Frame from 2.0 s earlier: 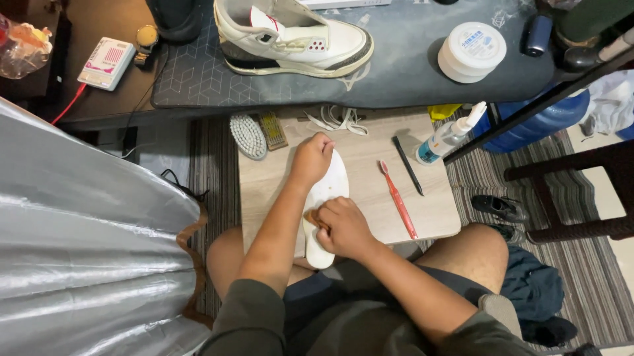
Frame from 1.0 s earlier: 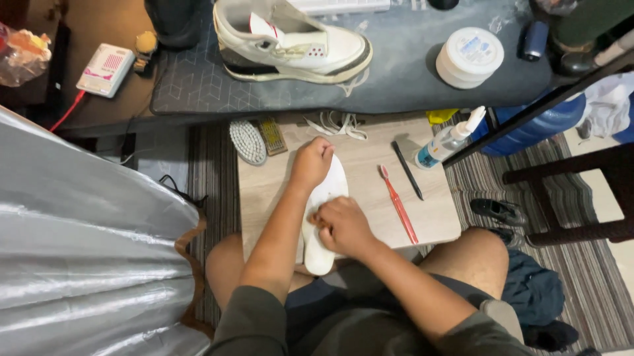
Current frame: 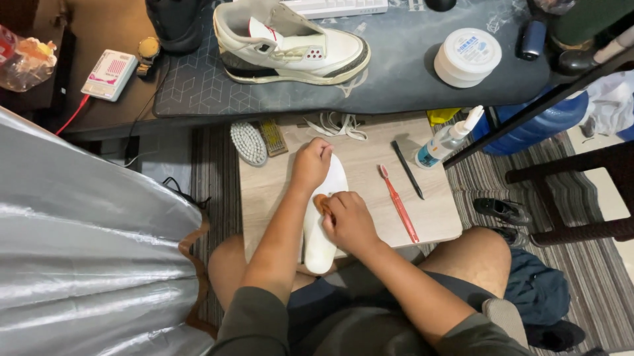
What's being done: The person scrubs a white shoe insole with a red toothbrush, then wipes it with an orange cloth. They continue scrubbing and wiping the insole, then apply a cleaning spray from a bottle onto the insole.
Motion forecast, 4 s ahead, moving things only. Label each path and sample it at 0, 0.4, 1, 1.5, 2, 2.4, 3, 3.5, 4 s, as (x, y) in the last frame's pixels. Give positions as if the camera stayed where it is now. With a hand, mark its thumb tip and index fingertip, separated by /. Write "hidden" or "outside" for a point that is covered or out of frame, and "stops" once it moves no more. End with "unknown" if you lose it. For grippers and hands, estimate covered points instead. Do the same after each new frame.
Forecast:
orange cloth: (322, 203) (325, 232) (373, 236) (353, 234) (348, 246) (358, 259) (363, 263) (372, 277) (379, 261)
left hand: (330, 149)/(329, 151) (331, 148)/(329, 150) (331, 153)/(328, 150) (358, 228)/(352, 214) (361, 264)/(365, 242) (363, 257)/(360, 247) (354, 278)/(349, 251) (353, 275)/(358, 248) (340, 292)/(350, 223)
right hand: (327, 213)/(326, 206) (328, 240)/(326, 232) (383, 226)/(379, 216) (383, 258)/(386, 238) (362, 265)/(349, 239) (362, 256)/(366, 245) (374, 255)/(376, 238) (373, 275)/(359, 253) (411, 232)/(409, 216)

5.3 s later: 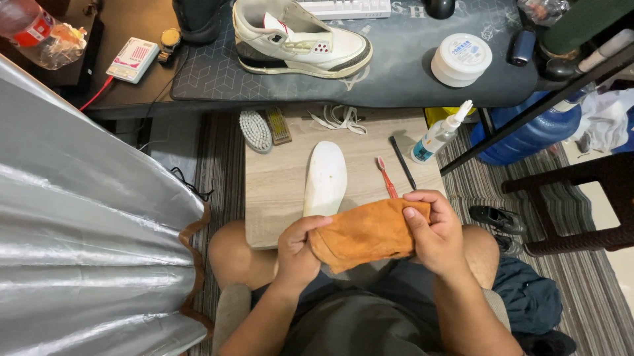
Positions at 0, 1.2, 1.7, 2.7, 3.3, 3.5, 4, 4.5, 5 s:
orange cloth: (367, 233) (371, 265) (370, 265) (358, 233) (383, 197) (349, 197) (322, 187) (328, 223) (323, 182)
left hand: (320, 230)/(327, 223) (368, 281)/(349, 273) (367, 280)/(350, 271) (350, 239)/(350, 230) (331, 222)/(317, 217) (339, 227)/(310, 187) (342, 231)/(312, 191) (329, 237)/(313, 191) (341, 226)/(310, 189)
right hand: (408, 211)/(408, 199) (387, 227)/(379, 215) (362, 232)/(349, 228) (372, 236)/(372, 213) (387, 203)/(391, 187) (358, 203)/(346, 186) (329, 187)/(321, 184) (336, 220)/(333, 221) (331, 184)/(331, 181)

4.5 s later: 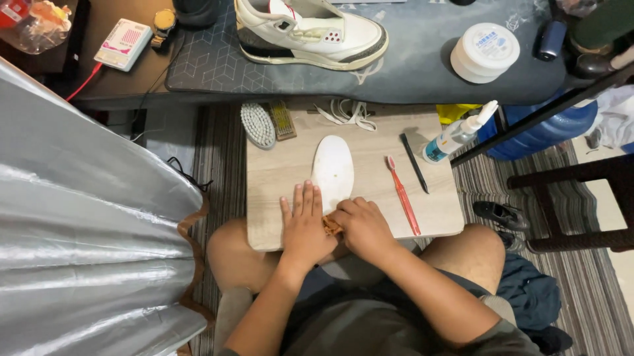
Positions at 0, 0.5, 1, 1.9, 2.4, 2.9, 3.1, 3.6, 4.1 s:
orange cloth: (332, 225) (326, 179) (326, 206) (334, 201) (343, 191) (347, 217) (347, 206) (342, 177) (352, 226)
left hand: (332, 238)/(316, 189) (345, 227)/(313, 187) (339, 240)/(314, 187) (340, 240)/(314, 188) (328, 176)/(329, 154) (334, 162)/(334, 144) stops
right hand: (341, 222)/(337, 223) (334, 182)/(334, 179) (332, 214)/(334, 208) (336, 212)/(346, 206) (350, 202)/(355, 194) (354, 226)/(360, 222) (349, 214)/(357, 210) (344, 182)/(353, 181) (354, 236)/(363, 230)

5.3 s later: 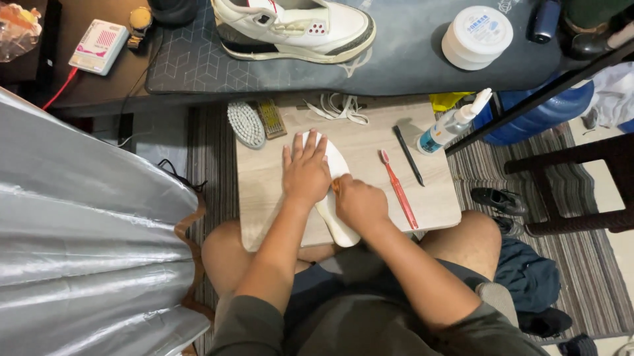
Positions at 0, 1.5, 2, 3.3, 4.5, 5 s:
white shoe insole: (331, 190) (315, 207) (320, 195) (316, 200) (319, 188) (316, 200)
orange cloth: (336, 185) (331, 204) (312, 213) (330, 170) (303, 203) (322, 163)
left hand: (323, 158)/(324, 138) (295, 213)/(270, 214) (301, 221)/(300, 192) (321, 230)/(297, 191) (317, 235)/(295, 189) (327, 231)/(294, 189)
right hand: (339, 192)/(349, 190) (337, 216)/(339, 202) (318, 221)/(320, 212) (335, 179)/(338, 171) (309, 207)/(313, 205) (328, 167)/(333, 164)

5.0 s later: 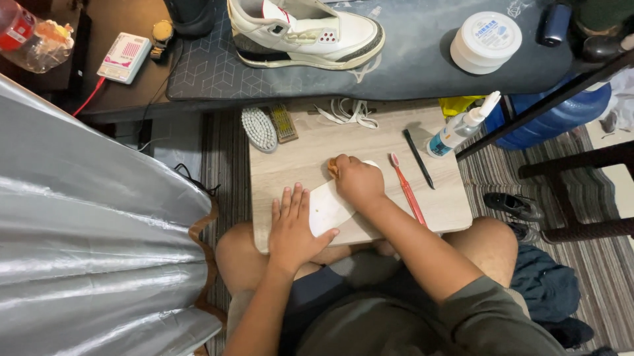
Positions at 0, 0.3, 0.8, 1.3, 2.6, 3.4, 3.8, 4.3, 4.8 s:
white shoe insole: (327, 203) (336, 190) (331, 201) (328, 204) (323, 204) (330, 202) (332, 198) (331, 201) (334, 207)
orange cloth: (333, 167) (312, 206) (346, 168) (331, 192) (319, 190) (349, 187) (332, 220) (348, 184) (344, 221)
left hand: (338, 234)/(306, 193) (333, 235)/(305, 192) (339, 233)/(306, 192) (337, 234)/(307, 191) (336, 234)/(305, 191) (337, 241)/(307, 191) (327, 235)/(321, 204) (334, 233)/(325, 210) (333, 229)/(338, 220)
right hand: (339, 171)/(344, 168) (320, 215)/(322, 206) (349, 176)/(356, 171) (338, 199)/(337, 195) (322, 197)/(323, 192) (351, 200)/(358, 190) (334, 230)/(331, 214) (353, 197)/(355, 184) (348, 232)/(353, 212)

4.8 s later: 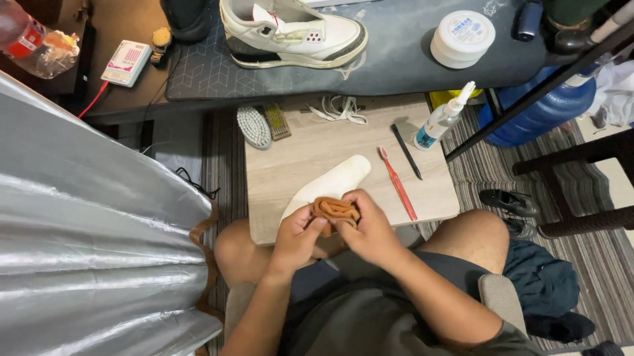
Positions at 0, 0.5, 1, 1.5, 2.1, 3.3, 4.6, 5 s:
orange cloth: (335, 211) (337, 236) (341, 233) (347, 242) (343, 223) (349, 200) (314, 192) (302, 184)
left hand: (325, 219)/(330, 211) (317, 214)/(321, 232) (340, 220)/(332, 234) (342, 225)/(333, 238) (333, 222)/(338, 217) (365, 254)/(371, 224) (320, 231)/(290, 197) (320, 230)/(290, 196)
right hand: (338, 221)/(343, 201) (335, 234)/(340, 226) (345, 219)/(349, 228) (344, 227)/(342, 217) (347, 224)/(367, 218) (361, 206)/(354, 187) (323, 217)/(306, 204) (314, 202)/(297, 201)

